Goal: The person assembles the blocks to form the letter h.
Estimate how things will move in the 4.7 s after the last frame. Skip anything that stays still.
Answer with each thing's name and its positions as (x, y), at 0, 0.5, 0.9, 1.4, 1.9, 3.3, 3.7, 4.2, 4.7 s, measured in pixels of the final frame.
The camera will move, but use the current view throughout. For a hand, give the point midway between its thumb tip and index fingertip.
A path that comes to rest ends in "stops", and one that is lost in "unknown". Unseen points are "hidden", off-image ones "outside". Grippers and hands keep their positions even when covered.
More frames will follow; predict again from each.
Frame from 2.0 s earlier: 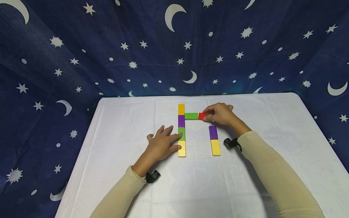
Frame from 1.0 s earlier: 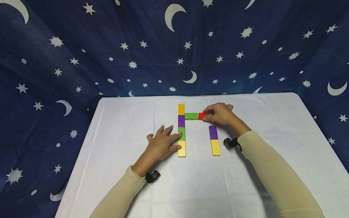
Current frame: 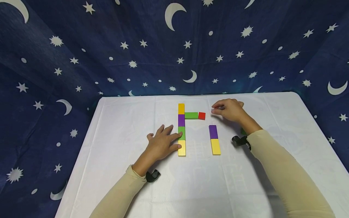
small orange block: hidden (224, 111) (225, 112) (226, 112) (224, 113) (211, 116) stops
right hand: (214, 110) (225, 110) (226, 110) (228, 111) (227, 112) (213, 113) (211, 114) stops

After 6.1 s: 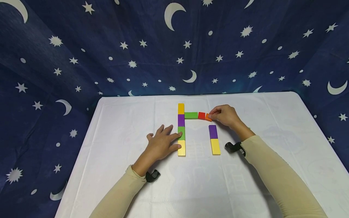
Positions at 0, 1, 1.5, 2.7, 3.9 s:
small green square block: hidden (245, 131) (245, 131) (244, 130) (221, 121)
right hand: (211, 116) (217, 114) (233, 117) (245, 131) (223, 118)

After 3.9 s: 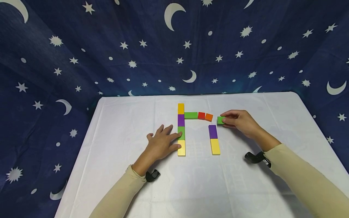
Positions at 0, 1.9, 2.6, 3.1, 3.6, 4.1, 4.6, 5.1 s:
small green square block: (221, 121) (212, 124) stops
right hand: (223, 118) (215, 122) (215, 122) (215, 123) (215, 123) (216, 123) (216, 125) (216, 126)

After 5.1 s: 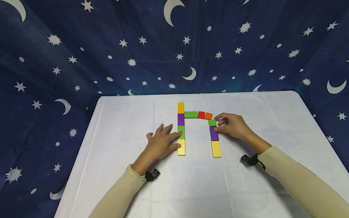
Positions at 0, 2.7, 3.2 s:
right hand: (216, 125) (215, 134) unknown

